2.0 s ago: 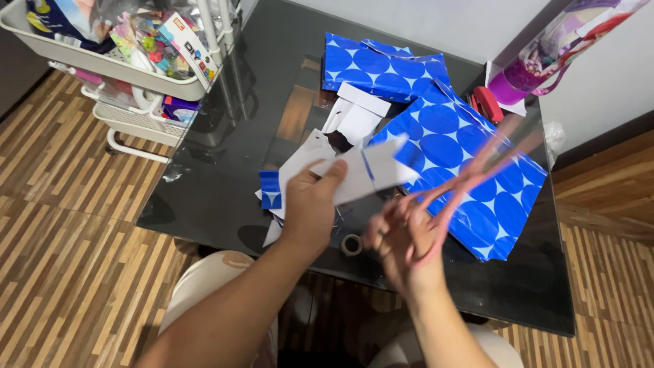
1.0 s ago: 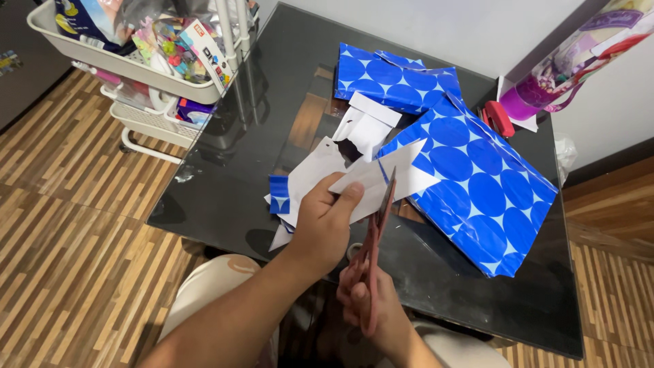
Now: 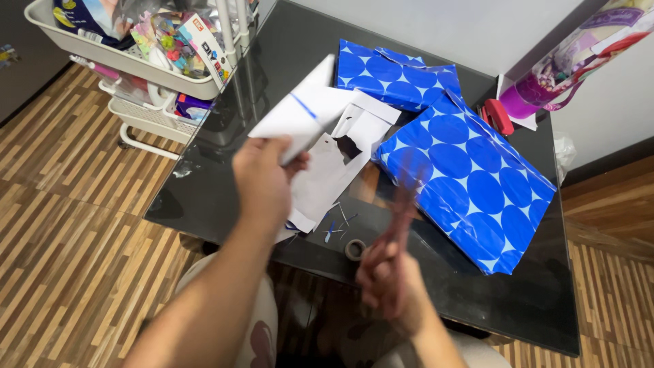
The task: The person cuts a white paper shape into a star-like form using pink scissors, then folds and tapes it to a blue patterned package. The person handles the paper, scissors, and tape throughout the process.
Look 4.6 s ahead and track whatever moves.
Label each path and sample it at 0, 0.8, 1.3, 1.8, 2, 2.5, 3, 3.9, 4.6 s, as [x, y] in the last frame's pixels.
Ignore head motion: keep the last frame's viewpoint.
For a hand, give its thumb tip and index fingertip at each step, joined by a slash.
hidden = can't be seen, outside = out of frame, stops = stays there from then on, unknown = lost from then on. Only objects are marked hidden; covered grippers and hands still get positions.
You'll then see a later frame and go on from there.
pink scissors: [402, 220] [455, 195] [394, 177] [432, 194] [414, 200] [397, 222] [421, 233] [436, 245] [435, 232]
white star-like paper cutout: [301, 112] [394, 214] [369, 206] [377, 210] stops
small blue wrapping paper strip: [278, 191] [279, 194] [308, 188] [356, 205] [366, 194] [370, 183] [370, 207] [382, 214] [382, 214]
small roll of clear tape: [356, 249] [356, 249] [356, 249] [356, 249] [356, 249] [356, 249] [356, 249] hidden [437, 247]
left hand: [286, 140]/[291, 136] [277, 187]/[259, 171] [307, 177]/[303, 171] [351, 196]/[359, 179] [362, 207]/[367, 167] [370, 208]/[367, 154] [368, 221]/[368, 178] [359, 256]/[358, 254] [425, 272]/[427, 255]
right hand: [380, 262]/[375, 252] [398, 223]/[425, 207] [382, 213]/[405, 214] [414, 223]/[418, 226] [399, 240]/[391, 240] [396, 273]/[392, 276] [419, 268]/[450, 285] [432, 280]/[461, 296] [444, 259]/[443, 221]

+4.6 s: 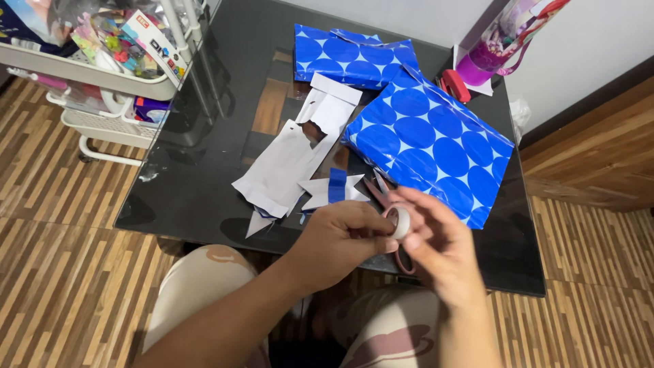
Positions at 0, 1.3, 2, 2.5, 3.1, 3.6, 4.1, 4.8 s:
pink scissors: [388, 202] [388, 202] [397, 221] [439, 244] [415, 252] [410, 253] [420, 247] [419, 233]
small roll of clear tape: [396, 222] [359, 204] [352, 205] [356, 213] [360, 226] [361, 231] [358, 227] [351, 237]
left hand: [392, 248]/[393, 232] [359, 215]/[364, 185] [356, 202]/[355, 174] [355, 224]/[364, 185] [358, 239]/[379, 210] [356, 241]/[380, 214] [352, 241]/[377, 204] [336, 183]/[348, 154]
right hand: [409, 233]/[406, 198] [363, 228]/[357, 226] [415, 267]/[432, 244] [440, 292]/[460, 277] [435, 295]/[458, 284] [431, 300]/[452, 282] [436, 292]/[457, 277] [427, 262]/[436, 244]

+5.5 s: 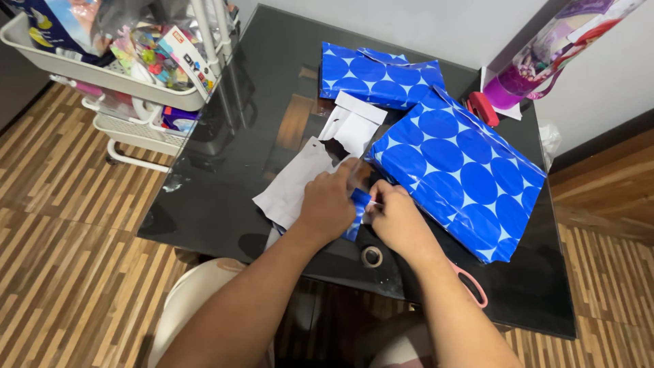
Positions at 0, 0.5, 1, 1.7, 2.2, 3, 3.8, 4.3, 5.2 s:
white star-like paper cutout: [360, 202] [373, 193] [378, 199] [385, 200] [368, 212] [377, 215] [395, 187] [389, 195] [377, 197]
small blue wrapping paper strip: [357, 211] [367, 197] [372, 208] [378, 205] [364, 215] [371, 222] [395, 192] [389, 200] [380, 198]
left hand: [348, 198]/[354, 158] [356, 192]/[359, 145] [366, 190]/[370, 153] [368, 202]/[380, 167] [364, 197]/[364, 198] [379, 209]/[372, 205] [373, 211]/[348, 200] [371, 222]/[369, 215] [368, 212]/[352, 190]
right hand: [369, 210]/[373, 204] [382, 189]/[378, 193] [385, 195]/[387, 200] [383, 203]/[383, 198] [379, 219]/[376, 216] [380, 215]/[378, 218] [406, 190]/[412, 180] [405, 193]/[400, 189] [377, 212]/[383, 189]

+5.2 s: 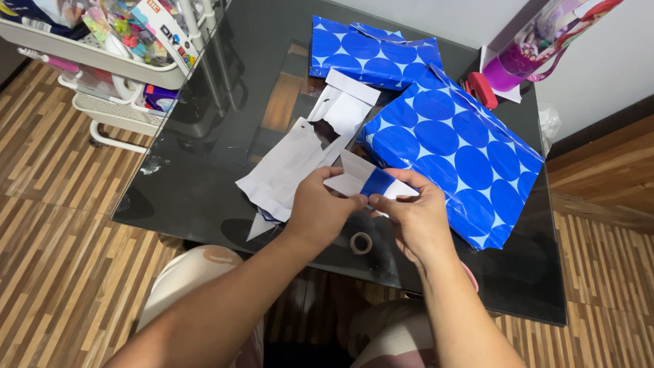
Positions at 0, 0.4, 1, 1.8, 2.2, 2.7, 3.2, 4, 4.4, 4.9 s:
white star-like paper cutout: [372, 183] [370, 174] [366, 177] [355, 194] [356, 197] [353, 203] stops
small blue wrapping paper strip: [376, 184] [373, 175] [369, 176] [357, 195] [359, 197] [357, 204] stops
small roll of clear tape: [361, 243] [361, 243] [361, 243] [361, 243] [362, 243] [368, 196] [381, 198] stops
left hand: [363, 198]/[346, 175] [361, 193]/[363, 199] [359, 191]/[360, 199] [347, 201]/[343, 203] [341, 202]/[322, 183] [372, 213]/[359, 193] [382, 209]/[377, 192] [379, 213]/[377, 196] [377, 209]/[367, 201] [374, 215]/[371, 204]
right hand: [373, 199]/[380, 174] [374, 190]/[370, 186] [369, 198]/[369, 203] [392, 209]/[400, 187] [373, 263]/[365, 246] [379, 211]/[378, 207] [399, 199]/[392, 190] [409, 190]/[388, 198] [398, 195]/[379, 195] [401, 191]/[388, 192]

